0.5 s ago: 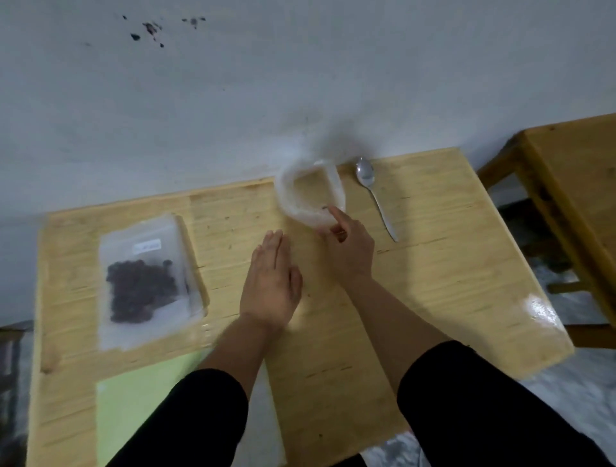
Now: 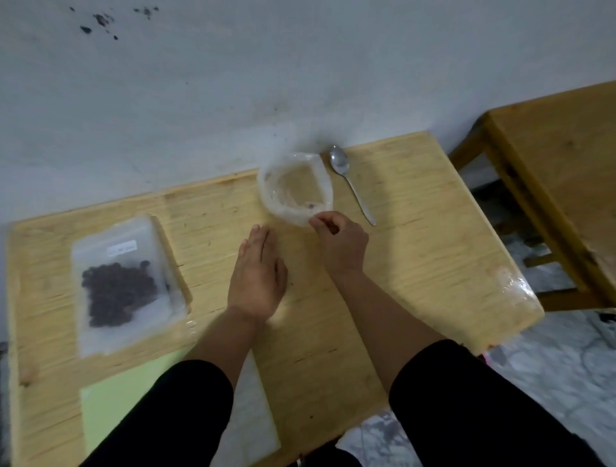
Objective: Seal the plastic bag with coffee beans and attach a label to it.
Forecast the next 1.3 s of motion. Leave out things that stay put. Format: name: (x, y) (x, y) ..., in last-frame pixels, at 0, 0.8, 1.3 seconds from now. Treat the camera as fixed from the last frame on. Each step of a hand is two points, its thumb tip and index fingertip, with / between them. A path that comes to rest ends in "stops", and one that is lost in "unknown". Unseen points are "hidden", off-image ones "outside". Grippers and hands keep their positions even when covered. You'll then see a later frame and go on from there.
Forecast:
translucent open plastic bag with rolled rim: (295, 189) (569, 332) (558, 404)
left hand: (279, 258)/(269, 231) (468, 341)/(454, 318) (480, 341)/(465, 309)
right hand: (313, 219)/(314, 219) (563, 367)/(556, 366) (547, 437)/(555, 427)

